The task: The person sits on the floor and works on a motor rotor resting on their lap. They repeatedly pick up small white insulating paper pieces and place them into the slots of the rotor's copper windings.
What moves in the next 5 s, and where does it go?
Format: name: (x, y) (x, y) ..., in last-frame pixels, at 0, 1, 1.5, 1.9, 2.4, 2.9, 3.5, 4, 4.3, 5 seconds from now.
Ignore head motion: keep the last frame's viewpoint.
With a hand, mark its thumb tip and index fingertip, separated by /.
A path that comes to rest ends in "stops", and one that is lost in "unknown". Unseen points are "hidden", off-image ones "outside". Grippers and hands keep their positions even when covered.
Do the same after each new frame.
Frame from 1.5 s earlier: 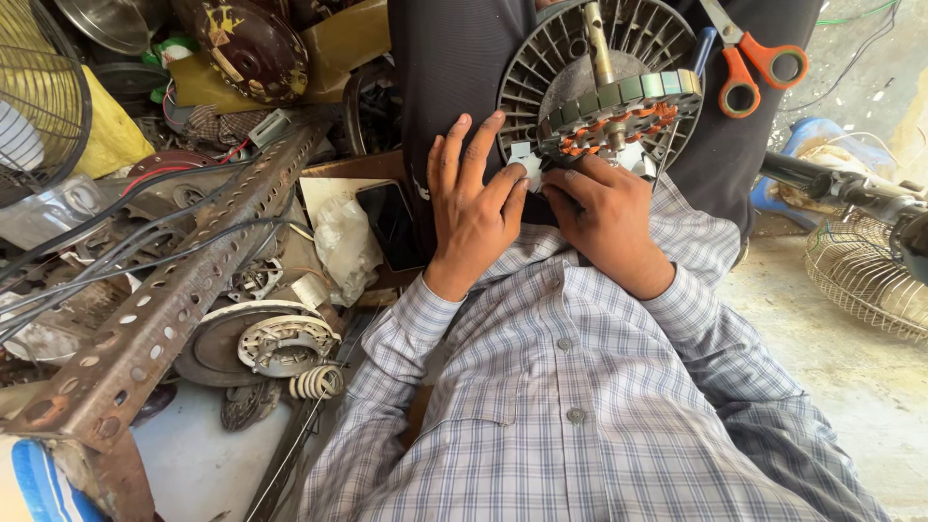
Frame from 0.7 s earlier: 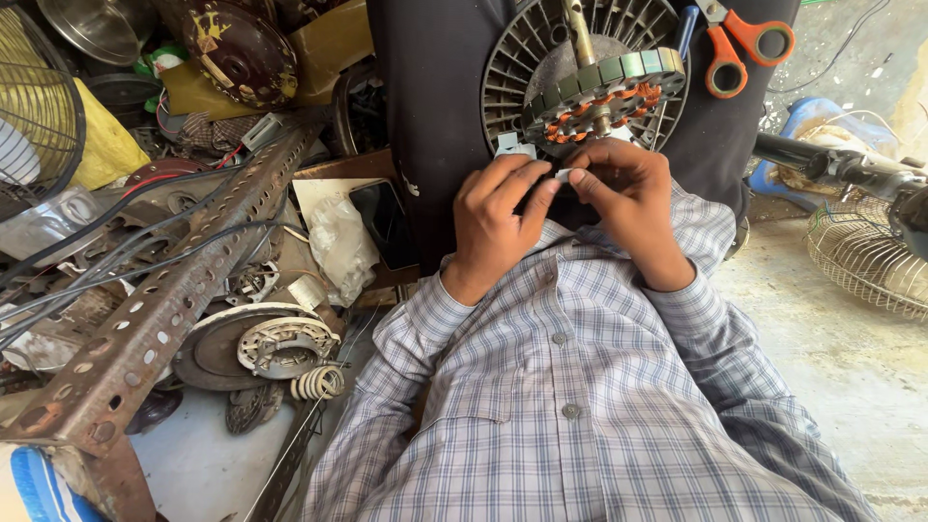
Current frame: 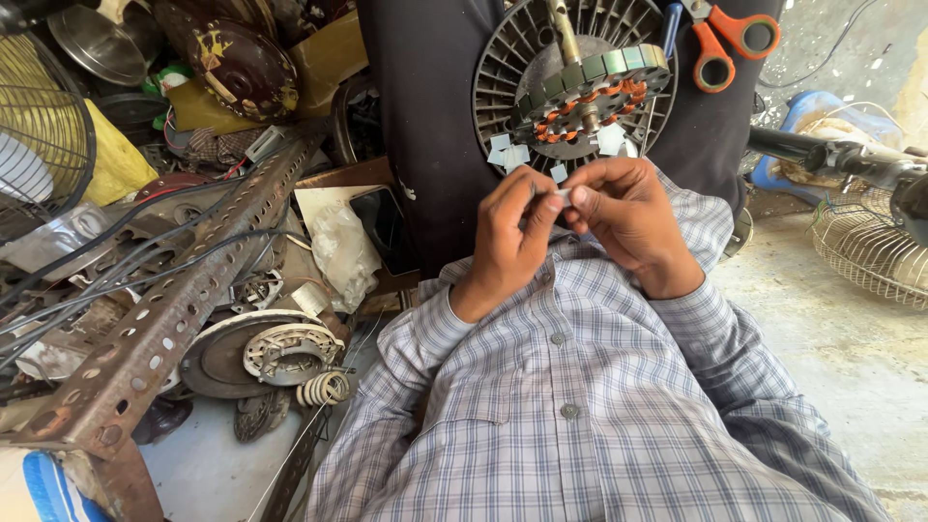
small white insulating paper piece: (563, 193) (582, 210) (583, 203) (580, 206) (577, 209) (582, 212) (597, 183) (607, 98) (589, 106) hidden
left hand: (560, 192)/(554, 200) (576, 209)/(576, 214) (577, 202)/(574, 209) (570, 208)/(569, 205) (573, 204)/(573, 207) (580, 208)/(577, 208) (572, 170)/(572, 157) (568, 122)/(547, 71) (564, 109)/(546, 65) (569, 111)/(567, 76)
right hand: (579, 191)/(569, 186) (599, 220)/(592, 206) (589, 207)/(595, 200) (581, 203)/(583, 198) (582, 215)/(582, 206) (584, 207)/(585, 205) (599, 183)/(604, 163) (607, 92)/(619, 92) (608, 116)/(599, 100) (597, 107)/(596, 87)

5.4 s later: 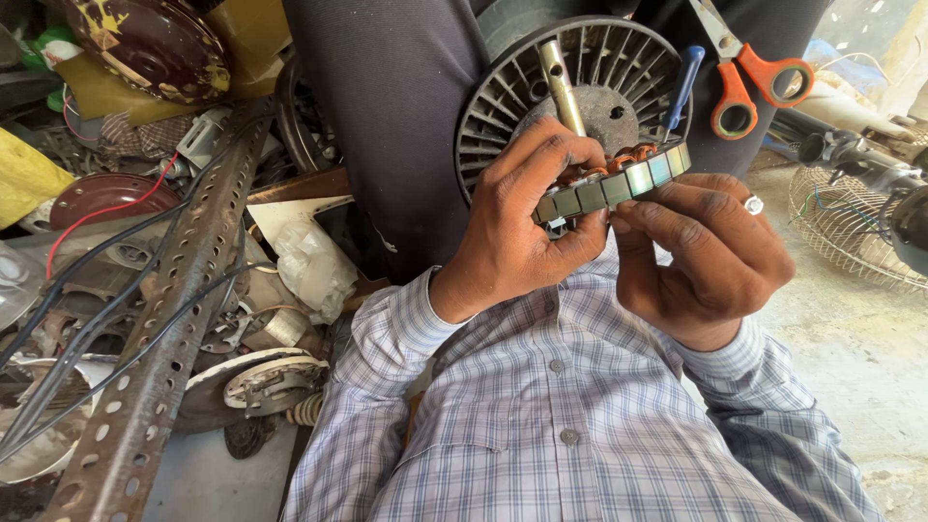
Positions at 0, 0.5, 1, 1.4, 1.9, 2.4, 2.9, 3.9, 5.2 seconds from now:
motor rotor with copper windings and shaft: (605, 186) (596, 181) (586, 165) (586, 159) (576, 151) (582, 154) (587, 170) (635, 212) (635, 212)
small white insulating paper piece: hidden hidden hidden hidden hidden hidden hidden (587, 282) (606, 304)
left hand: (599, 204)/(601, 162) (592, 208)/(596, 164) (583, 197)/(587, 161) (603, 214)/(581, 157) (587, 215)/(579, 180) (602, 212)/(599, 181) (587, 208)/(589, 164) (592, 300)/(587, 284) (600, 307)/(602, 298)
right hand: (622, 200)/(631, 201) (615, 201)/(613, 192) (638, 213)/(618, 197) (627, 198)/(658, 186) (600, 212)/(667, 199) (595, 234)/(652, 223) (631, 205)/(634, 218) (594, 273)/(594, 265) (605, 310)/(612, 298)

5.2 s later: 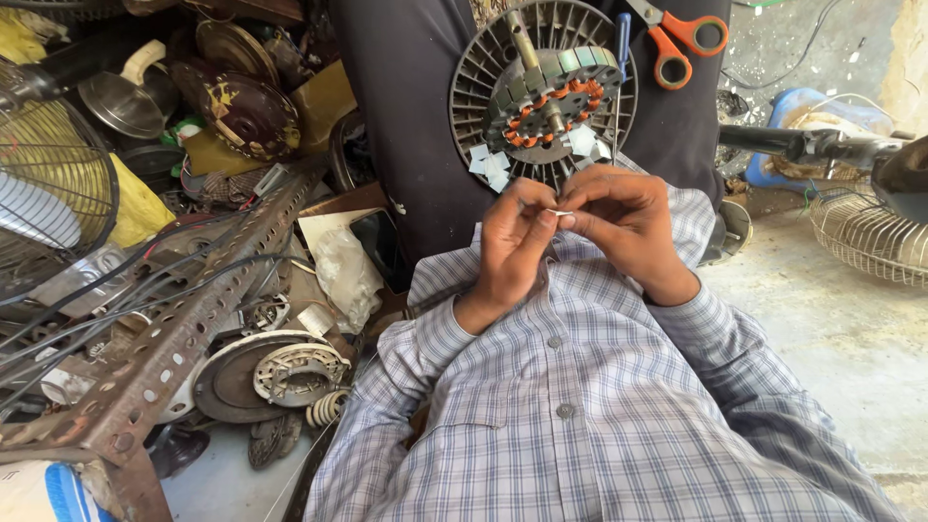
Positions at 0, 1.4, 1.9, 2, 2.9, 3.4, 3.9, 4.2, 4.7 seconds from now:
motor rotor with copper windings and shaft: (554, 94) (554, 94) (554, 94) (537, 96) (534, 108) (530, 107) (525, 105) (519, 104) (533, 120)
small white insulating paper piece: (560, 213) (569, 205) (583, 161) (584, 146) (547, 122) hidden hidden hidden hidden
left hand: (552, 211)/(556, 210) (567, 201)/(564, 200) (544, 131)/(508, 76) (547, 122)/(506, 52) (530, 130)/(530, 107) (530, 131)/(526, 102) (524, 134)/(525, 105) (519, 136)/(520, 114) (526, 136)/(524, 117)
right hand: (561, 222)/(564, 209) (572, 206)/(574, 197) (587, 160)/(595, 153) (590, 141)/(598, 135) (557, 117)/(562, 113) (538, 109)/(535, 97) (538, 132)/(539, 109) (539, 152)/(553, 120) (557, 142)/(604, 115)

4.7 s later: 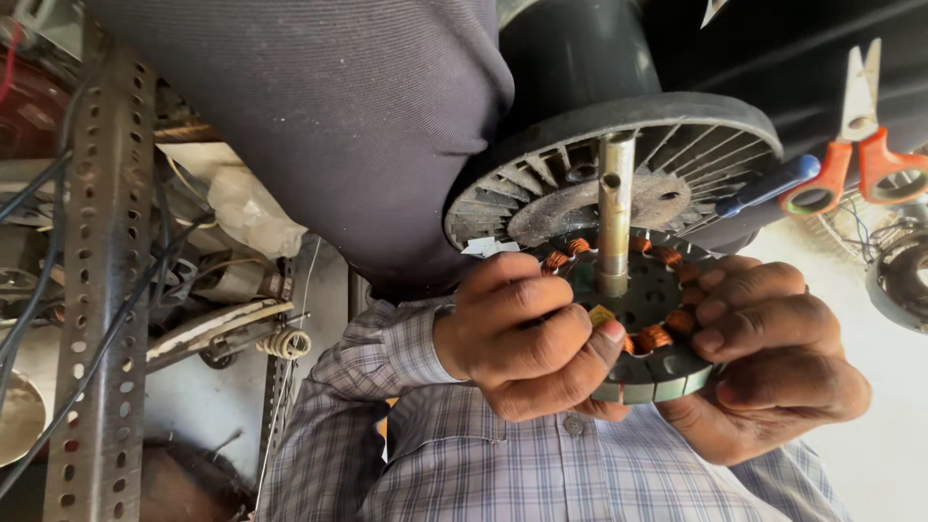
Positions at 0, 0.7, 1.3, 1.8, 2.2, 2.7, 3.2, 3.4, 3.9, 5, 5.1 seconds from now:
motor rotor with copper windings and shaft: (621, 315) (616, 327) (680, 404) stops
small white insulating paper piece: hidden hidden hidden hidden (574, 373) (609, 425) (604, 420) (612, 412) hidden (623, 454) (623, 451)
left hand: (619, 411)/(615, 336) (640, 406)/(615, 323) (517, 323)/(502, 319) (534, 330)/(520, 324) (576, 405)/(565, 382) (607, 459)/(600, 440) (612, 441)/(607, 426) (612, 440)/(604, 425) (610, 489)/(601, 459) (628, 474)/(619, 474) (628, 472)/(618, 469)
right hand: (652, 392)/(734, 385) (659, 367)/(722, 377) (702, 399)/(709, 438) (600, 380)/(609, 398) (585, 358)/(587, 344) (627, 408)/(614, 394) (617, 418)/(612, 402) (614, 396)/(616, 385) (619, 465)/(622, 479) (633, 444)/(628, 417) (633, 443)/(626, 413)

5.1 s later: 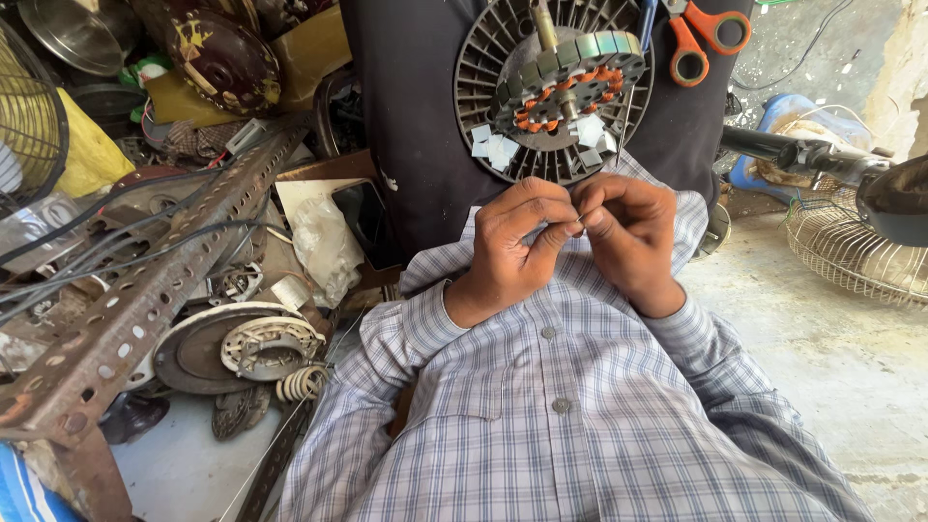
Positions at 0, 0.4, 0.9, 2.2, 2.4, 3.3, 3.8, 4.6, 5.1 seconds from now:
motor rotor with copper windings and shaft: (568, 80) (568, 80) (564, 84) (559, 89) (559, 85) (551, 102) (546, 74) (568, 79) (568, 79)
small white insulating paper piece: (581, 220) (594, 190) (603, 113) hidden hidden hidden hidden hidden hidden
left hand: (581, 217)/(573, 218) (588, 188)/(580, 180) (569, 112)/(547, 50) (554, 110)/(557, 70) (555, 106)/(557, 67) (554, 107)/(543, 73) (555, 89)/(542, 62) (499, 166)/(489, 147) (502, 173)/(490, 151)
right hand: (588, 214)/(585, 209) (589, 205)/(599, 190) (610, 107)/(628, 97) (576, 100)/(575, 81) (567, 100)/(571, 80) (571, 114)/(615, 107) (531, 79)/(567, 65) (520, 173)/(518, 147) (535, 165)/(538, 157)

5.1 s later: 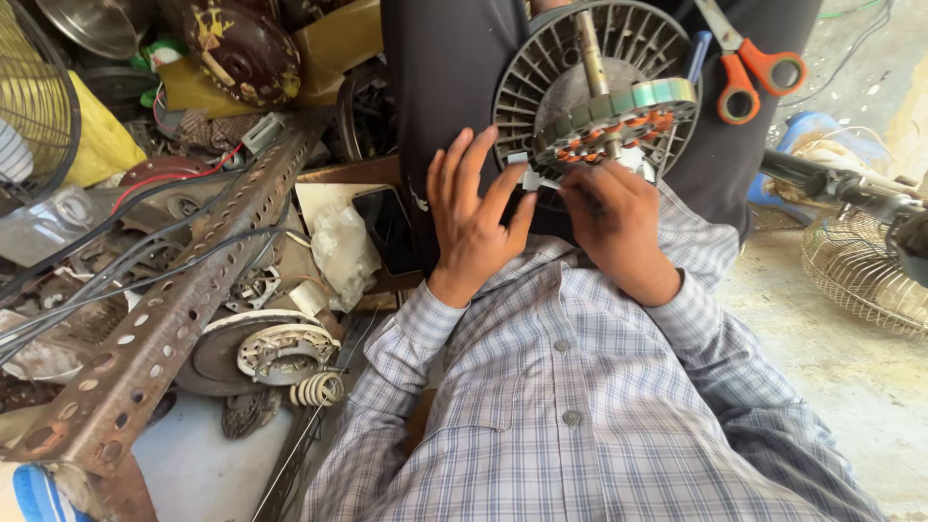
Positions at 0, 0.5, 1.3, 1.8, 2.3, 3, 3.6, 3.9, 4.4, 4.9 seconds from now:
small white insulating paper piece: (548, 183) (591, 216) (604, 238) (596, 229) (618, 244) (624, 259) (619, 230) (616, 216) (655, 144) (632, 141)
left hand: (529, 194)/(519, 172) (588, 217)/(586, 219) (607, 236)/(597, 240) (596, 232)/(597, 223) (617, 241)/(614, 242) (620, 260)/(615, 258) (628, 254)/(621, 250) (613, 216)/(608, 214) (610, 135)/(600, 66) (587, 152)/(570, 96)
right hand: (564, 189)/(568, 183) (593, 216)/(595, 209) (610, 237)/(606, 229) (607, 239)/(608, 235) (627, 247)/(623, 235) (637, 261)/(631, 247) (633, 253)/(628, 245) (627, 224)/(624, 209) (663, 136)/(673, 140) (636, 134)/(649, 135)

